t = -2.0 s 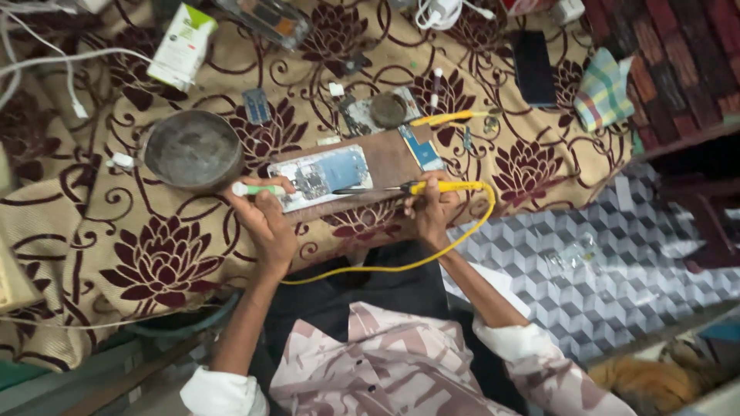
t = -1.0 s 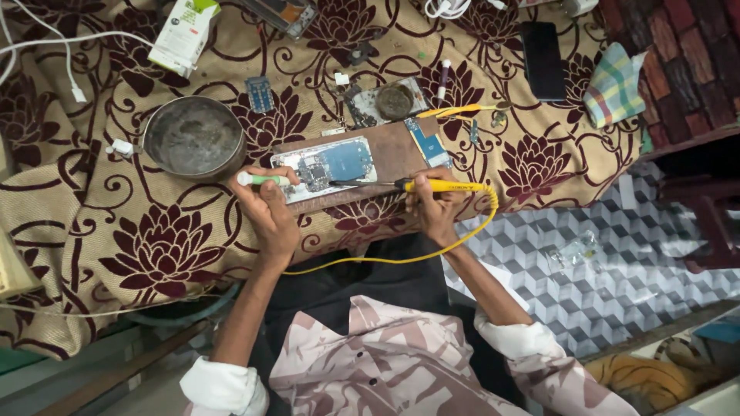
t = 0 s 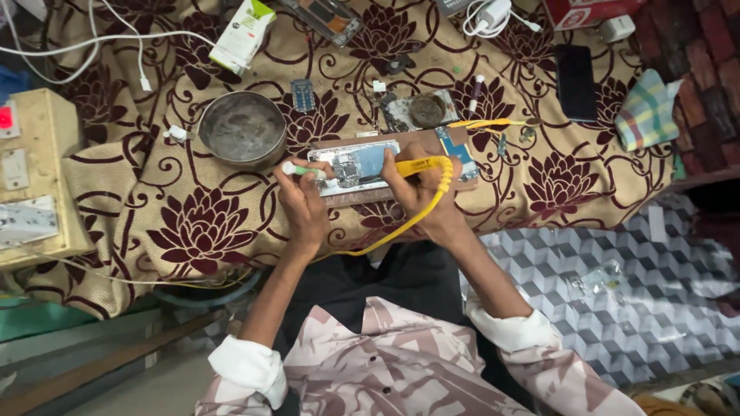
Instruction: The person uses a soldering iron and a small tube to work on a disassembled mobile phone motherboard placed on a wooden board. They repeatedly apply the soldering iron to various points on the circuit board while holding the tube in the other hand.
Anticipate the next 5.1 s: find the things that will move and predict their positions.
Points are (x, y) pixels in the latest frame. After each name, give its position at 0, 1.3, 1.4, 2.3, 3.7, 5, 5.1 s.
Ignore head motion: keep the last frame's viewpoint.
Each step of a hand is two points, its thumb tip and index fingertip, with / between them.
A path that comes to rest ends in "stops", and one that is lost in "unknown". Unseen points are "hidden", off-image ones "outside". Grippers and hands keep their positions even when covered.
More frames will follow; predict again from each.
yellow soldering iron: (407, 168) (418, 188) (422, 194) (424, 224) (456, 177) (448, 190) (449, 187)
right hand: (389, 173)/(376, 157) (399, 180)/(390, 174) (409, 176)/(416, 188) (415, 215)/(422, 215) (467, 167)/(453, 173) (453, 178)/(449, 184) (456, 177)/(446, 182)

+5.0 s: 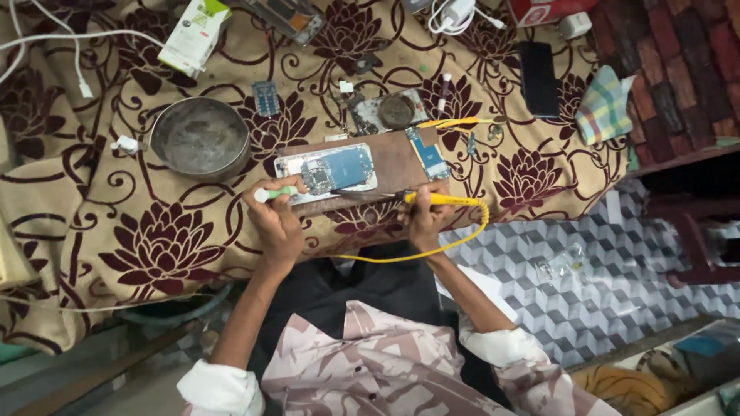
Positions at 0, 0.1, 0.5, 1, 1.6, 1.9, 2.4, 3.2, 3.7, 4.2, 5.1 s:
yellow soldering iron: (421, 199) (421, 196) (423, 195) (422, 195) (418, 197) (406, 193) (403, 173) (373, 187) (374, 190) (385, 183) (403, 186)
right hand: (425, 187)/(421, 192) (428, 186)/(418, 191) (429, 185)/(420, 187) (429, 183)/(419, 185) (422, 188)/(421, 193) (406, 180)/(409, 191) (385, 161)/(391, 173) (347, 193)/(364, 180) (354, 188)/(353, 189) (377, 170)/(364, 163) (398, 177)/(403, 185)

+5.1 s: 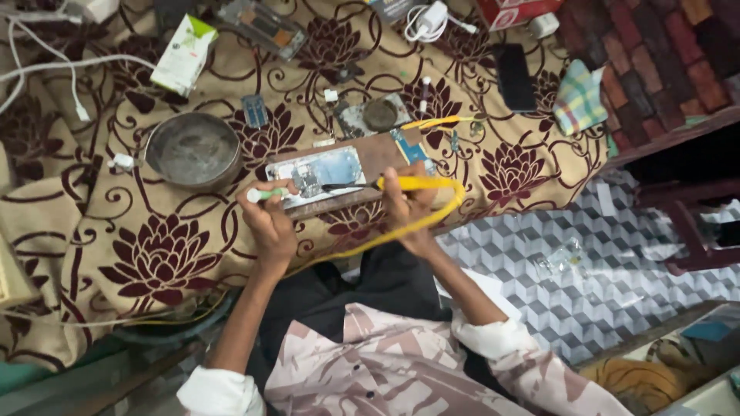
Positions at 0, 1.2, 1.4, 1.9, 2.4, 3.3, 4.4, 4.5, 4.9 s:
yellow soldering iron: (395, 183) (451, 133) (451, 131) (428, 166) (412, 190) (409, 192) (410, 191) (410, 189) (393, 181)
right hand: (390, 174)/(396, 182) (440, 122)/(440, 125) (439, 127)/(439, 129) (439, 163)/(422, 158) (419, 185)/(411, 181) (413, 186)/(406, 186) (412, 181)/(409, 188) (411, 179)/(410, 188) (377, 186)/(376, 180)

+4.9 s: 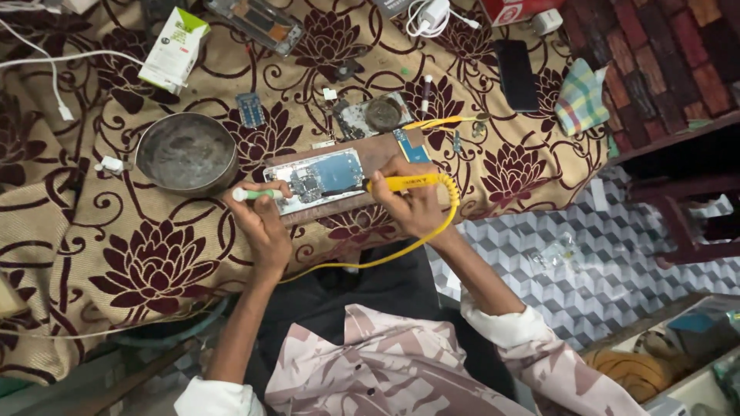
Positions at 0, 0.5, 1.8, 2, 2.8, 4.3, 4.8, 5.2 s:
yellow soldering iron: (392, 183) (386, 204) (387, 194) (383, 192) (391, 194) (445, 127) (436, 123) (451, 129)
right hand: (375, 188)/(374, 182) (372, 191)/(363, 191) (376, 188)/(373, 184) (371, 180)/(384, 193) (380, 180)/(388, 190) (433, 117)/(435, 125) (425, 119)/(430, 118) (444, 114)/(441, 127)

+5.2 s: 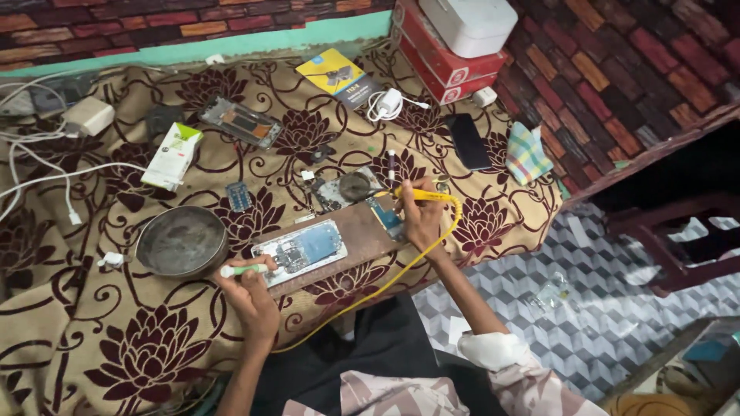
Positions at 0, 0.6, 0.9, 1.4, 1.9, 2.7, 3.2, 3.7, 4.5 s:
yellow soldering iron: (413, 194) (410, 195) (412, 194) (409, 231) (392, 256) (389, 263) (391, 263) (390, 262) (353, 258)
right hand: (405, 183)/(405, 193) (403, 185)/(403, 194) (407, 184)/(406, 195) (421, 223)/(404, 228) (393, 248)/(386, 250) (388, 254)/(385, 256) (394, 255)/(386, 256) (388, 255)/(388, 255) (337, 260)/(338, 254)

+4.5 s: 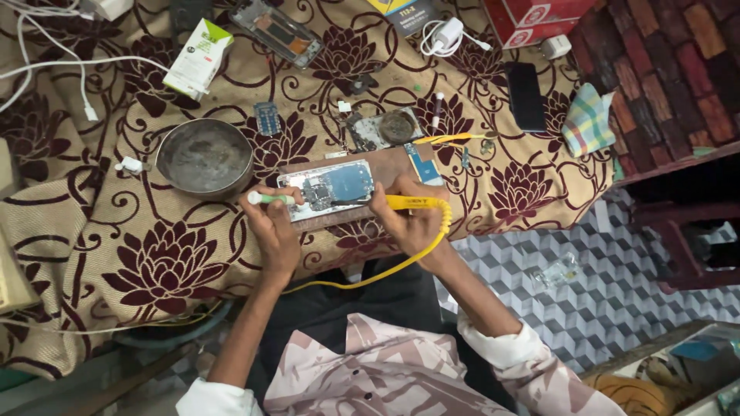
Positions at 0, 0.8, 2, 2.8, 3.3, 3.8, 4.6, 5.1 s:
yellow soldering iron: (393, 201) (384, 201) (385, 196) (387, 190) (388, 184) (396, 191) (401, 185) (386, 190)
small green tube with white cap: (269, 199) (269, 197) (265, 194) (294, 177) (282, 181) (269, 185) (279, 184) (278, 183)
left hand: (278, 198)/(275, 196) (275, 198)/(272, 194) (272, 197)/(267, 191) (299, 180)/(297, 173) (274, 207)/(272, 197) (271, 186)/(273, 176) (289, 185)/(281, 180) (310, 146)/(303, 142)
right hand: (375, 200)/(378, 195) (367, 204)/(362, 185) (366, 179)/(384, 203) (369, 189)/(372, 182) (370, 186)/(373, 177) (378, 178)/(384, 191) (383, 178)/(388, 185) (374, 185)/(382, 185)

